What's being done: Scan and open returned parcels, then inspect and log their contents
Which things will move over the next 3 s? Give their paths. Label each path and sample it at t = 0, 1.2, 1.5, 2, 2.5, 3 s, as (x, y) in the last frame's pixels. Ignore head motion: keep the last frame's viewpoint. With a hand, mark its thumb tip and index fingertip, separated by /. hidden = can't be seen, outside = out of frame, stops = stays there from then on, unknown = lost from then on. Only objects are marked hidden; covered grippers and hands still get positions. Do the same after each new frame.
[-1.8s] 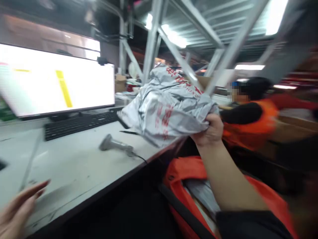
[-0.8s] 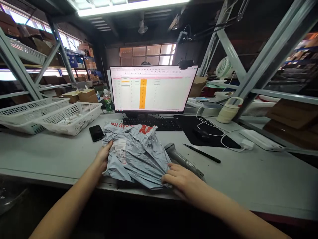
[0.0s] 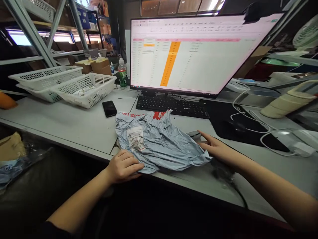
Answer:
grey plastic courier mailer: (155, 141) (142, 141) (144, 140) (147, 140) (143, 145) (136, 145)
grey barcode scanner: (209, 151) (169, 147) (173, 151) (190, 169) (211, 144) (209, 148)
left hand: (140, 173)/(144, 168) (151, 169)/(160, 162) (153, 186)/(154, 157) (151, 186)/(156, 159) (110, 152)/(118, 152) (107, 145)/(111, 143)
right hand: (194, 142)/(195, 130) (162, 142)/(161, 140) (167, 153)/(165, 140) (194, 181)/(189, 143) (204, 139)/(210, 125) (202, 120)/(196, 113)

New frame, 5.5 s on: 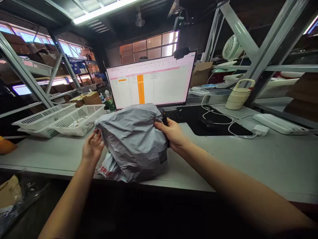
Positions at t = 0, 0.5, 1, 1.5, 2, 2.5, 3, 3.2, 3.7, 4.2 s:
grey plastic courier mailer: (133, 143) (140, 162) (129, 172) (132, 169) (133, 167) (135, 169) (125, 179) (127, 180) (116, 174) (122, 178)
black utility knife: (165, 125) (157, 131) (137, 140) (138, 131) (140, 129) (167, 126) (198, 140) (212, 148) stops
left hand: (93, 132)/(97, 128) (123, 137)/(123, 140) (123, 138)/(124, 135) (125, 137)/(125, 139) (120, 135)/(119, 140) (122, 140)/(116, 149) (123, 144)/(113, 147) (126, 138)/(119, 144) (97, 130)/(91, 134) (106, 123)/(98, 131)
right hand: (153, 123)/(153, 120) (147, 128)/(148, 125) (134, 144)/(131, 137) (132, 134)/(130, 135) (135, 131)/(135, 126) (145, 131)/(143, 134) (191, 134)/(191, 134) (138, 152)/(133, 147) (149, 179)/(139, 176) (139, 159)/(131, 151)

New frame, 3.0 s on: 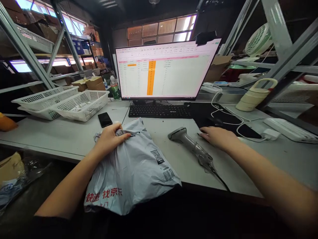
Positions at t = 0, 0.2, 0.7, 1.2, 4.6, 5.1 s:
grey plastic courier mailer: (130, 168) (133, 169) (121, 162) (128, 167) hidden hidden
black utility knife: (205, 137) (220, 148) stops
yellow and white zip bag: hidden hidden (131, 145) (130, 141) hidden (131, 122)
left hand: (130, 133)/(119, 135) (135, 128)/(126, 133) (102, 116)/(96, 120) (114, 110)/(105, 117) unknown
right hand: (200, 131)/(199, 131) (146, 143)/(141, 138) (158, 171)/(146, 167) (146, 150)/(138, 142) unknown

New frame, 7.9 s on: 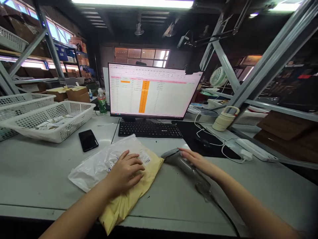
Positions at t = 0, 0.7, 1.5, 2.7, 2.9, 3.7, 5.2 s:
black utility knife: hidden hidden (203, 163) hidden hidden hidden (213, 174)
yellow and white zip bag: (119, 178) (121, 174) (123, 172) outside outside (126, 236) outside
left hand: (141, 174)/(144, 171) (138, 166)/(142, 167) (116, 141)/(115, 141) (111, 196)/(100, 184) (128, 203)/(123, 207) (3, 161)/(1, 179) outside
right hand: (181, 149)/(176, 145) (169, 137)/(164, 133) (205, 164)/(201, 155) outside/(153, 183) (129, 203)/(137, 179) (200, 193)/(189, 186) unknown

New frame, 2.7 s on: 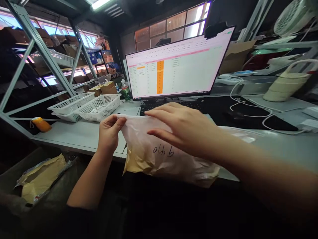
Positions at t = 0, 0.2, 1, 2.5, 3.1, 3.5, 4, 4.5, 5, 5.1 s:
yellow and white zip bag: (166, 151) (175, 155) (137, 142) (154, 182) (159, 192) (165, 212) (154, 203) (155, 206) stops
beige garment: hidden hidden hidden hidden (162, 186) (166, 203) (153, 187) (154, 195) (153, 194) (153, 192)
left hand: (126, 118)/(124, 121) (131, 117)/(133, 125) (92, 109)/(91, 119) (125, 147)/(128, 152) (136, 167)/(134, 174) (153, 188)/(152, 184) (140, 179)/(136, 184) (141, 185)/(145, 185) (141, 191)/(140, 194) (144, 194)/(142, 195)
right hand: (148, 128)/(147, 117) (131, 115)/(138, 115) (181, 128)/(178, 128) unknown

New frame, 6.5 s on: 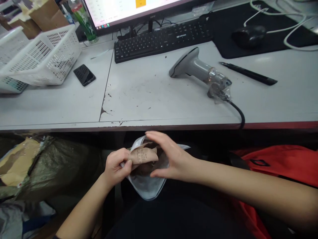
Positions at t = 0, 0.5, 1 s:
yellow and white zip bag: (148, 173) (126, 159) (119, 157)
beige garment: (144, 158) (132, 154) (130, 160)
left hand: (131, 159)/(129, 165) (75, 147)/(95, 152) (68, 135)/(69, 144)
right hand: (151, 174)/(146, 142) (152, 183)/(141, 165) (161, 148)/(158, 152)

